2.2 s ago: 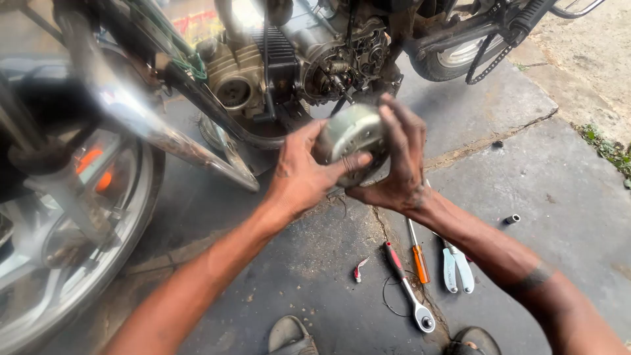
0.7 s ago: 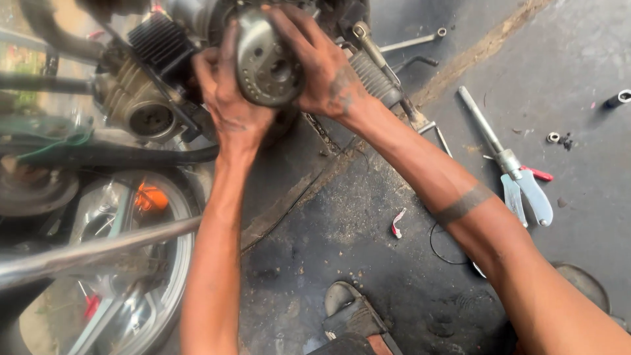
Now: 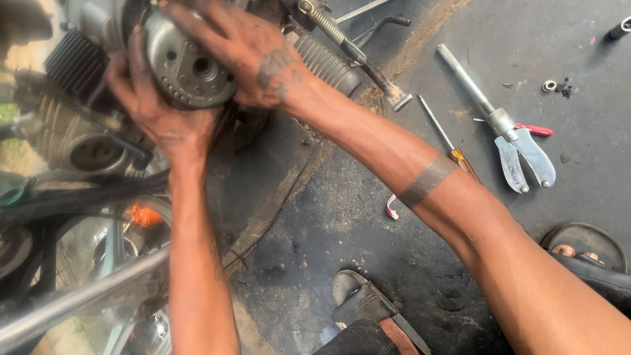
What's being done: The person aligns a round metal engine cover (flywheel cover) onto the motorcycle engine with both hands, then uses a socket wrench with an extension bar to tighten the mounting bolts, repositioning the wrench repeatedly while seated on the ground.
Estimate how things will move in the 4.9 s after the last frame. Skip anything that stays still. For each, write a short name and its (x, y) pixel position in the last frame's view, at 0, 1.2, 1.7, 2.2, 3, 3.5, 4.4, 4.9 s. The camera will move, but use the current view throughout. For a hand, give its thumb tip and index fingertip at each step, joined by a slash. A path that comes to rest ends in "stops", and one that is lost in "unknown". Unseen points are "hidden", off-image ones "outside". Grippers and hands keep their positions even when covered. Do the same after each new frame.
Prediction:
round metal flywheel: (191, 59) (177, 46) (177, 51) (187, 52) (197, 58) (198, 56) (201, 55) (202, 61)
left hand: (217, 74)/(139, 39) (211, 83)/(126, 43) (201, 83)/(120, 40) (217, 79)/(148, 38) (203, 91)/(176, 77) (220, 91)/(202, 83) (212, 94)/(184, 81) (215, 95)/(188, 82)
right hand: (232, 79)/(170, 3) (219, 56)/outside (209, 96)/outside (212, 93)/outside (232, 87)/outside (234, 85)/(185, 4) (230, 97)/outside (213, 99)/outside

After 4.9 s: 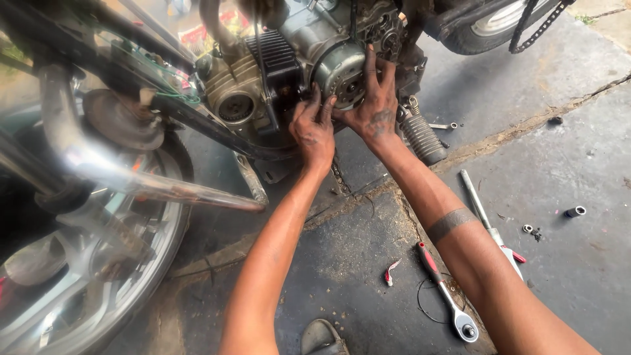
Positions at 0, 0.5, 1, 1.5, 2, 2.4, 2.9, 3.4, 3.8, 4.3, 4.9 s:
small silver nut: (527, 229) (527, 229) (527, 229) (527, 229) (527, 229) (527, 229) hidden hidden hidden hidden (332, 80)
left hand: (334, 99)/(318, 82) (336, 100)/(318, 85) (338, 103)/(318, 86) (321, 96)/(310, 84) (310, 96)/(297, 84) (338, 116)/(325, 101) (368, 202)/(374, 194) (355, 189)/(363, 187) (351, 129)/(368, 106) (336, 100)/(317, 31) (314, 94)/(320, 38)
right hand: (324, 101)/(374, 45) (331, 103)/(372, 40) (337, 111)/(372, 43) (377, 77)/(421, 38) (377, 40)/(411, 22) (384, 31)/(419, 9) unknown

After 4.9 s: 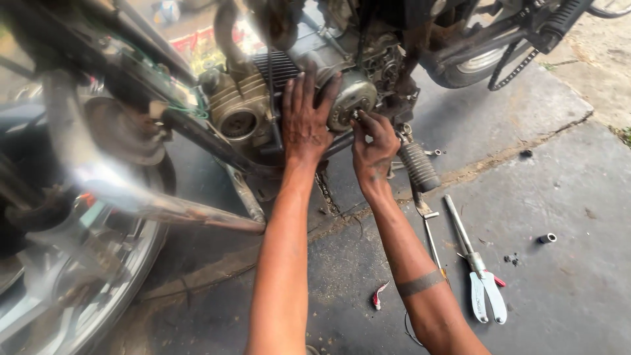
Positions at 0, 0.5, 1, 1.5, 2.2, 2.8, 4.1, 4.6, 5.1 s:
small silver nut: (356, 114) (357, 110) (352, 113) (350, 114) (353, 112) hidden (348, 127) stops
left hand: (322, 121)/(338, 72) (327, 118)/(338, 73) (318, 112)/(340, 72) stops

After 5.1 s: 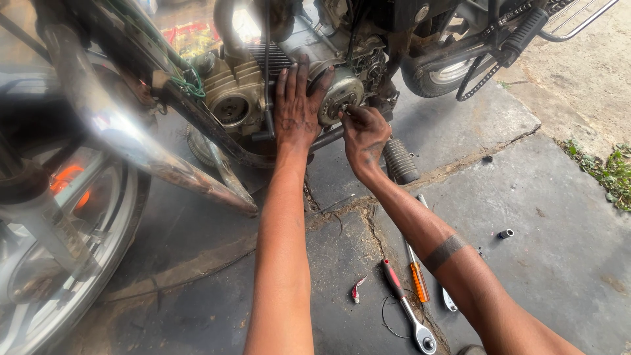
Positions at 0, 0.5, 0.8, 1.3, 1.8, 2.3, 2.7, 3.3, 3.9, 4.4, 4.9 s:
left hand: (307, 108)/(332, 66) (304, 108)/(331, 65) (313, 114)/(331, 62) (321, 116)/(333, 60) (316, 111)/(334, 62) (316, 124)/(323, 78) (323, 116)/(319, 77) (313, 122)/(325, 65) (302, 105)/(326, 64) (308, 111)/(326, 66) (306, 110)/(326, 66)
right hand: (342, 112)/(348, 106) (343, 111)/(348, 108) (343, 104)/(344, 104) (352, 97)/(340, 112) (341, 105)/(350, 108) (344, 117)/(350, 109) (342, 113)/(349, 112) (339, 116)/(344, 104) (336, 112)/(341, 103) stops

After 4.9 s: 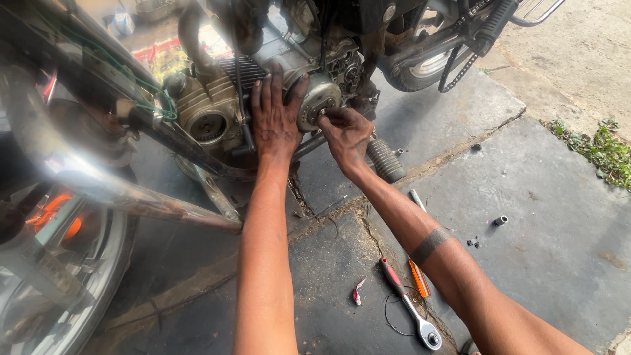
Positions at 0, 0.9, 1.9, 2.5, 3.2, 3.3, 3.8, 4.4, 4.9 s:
chrome socket with blue band: (500, 221) (500, 221) (500, 221) (500, 221) (500, 221) (500, 221) (500, 221) (488, 211) (358, 125)
left hand: (292, 118)/(306, 74) (290, 118)/(307, 74) (291, 116)/(307, 73) (293, 116)/(308, 72) (311, 136)/(305, 72) (329, 141)/(302, 73) (313, 121)/(291, 74) (321, 125)/(295, 68) (320, 124)/(297, 63)
right hand: (325, 116)/(327, 112) (329, 108)/(325, 116) (326, 107)/(323, 124) (321, 113)/(331, 118) (336, 122)/(342, 118) (367, 113)/(370, 111) (479, 168)/(476, 168) (488, 210)/(485, 211) (370, 128)/(373, 114)

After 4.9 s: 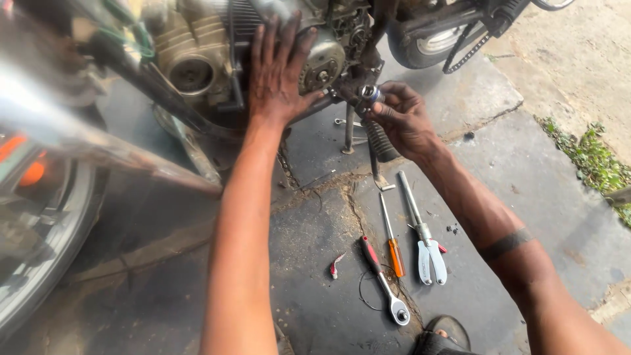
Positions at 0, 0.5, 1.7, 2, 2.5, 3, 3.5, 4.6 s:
chrome socket with blue band: (368, 98) (315, 118) (327, 86) (324, 83) (323, 84) (326, 84) (328, 82) (330, 90)
right hand: (378, 105)/(383, 90) (332, 111)/(332, 101) (326, 92)/(339, 79) (334, 82)/(330, 82) (324, 91)/(325, 84) (324, 90)/(333, 85) (323, 82)/(330, 84) (347, 115)/(353, 106)

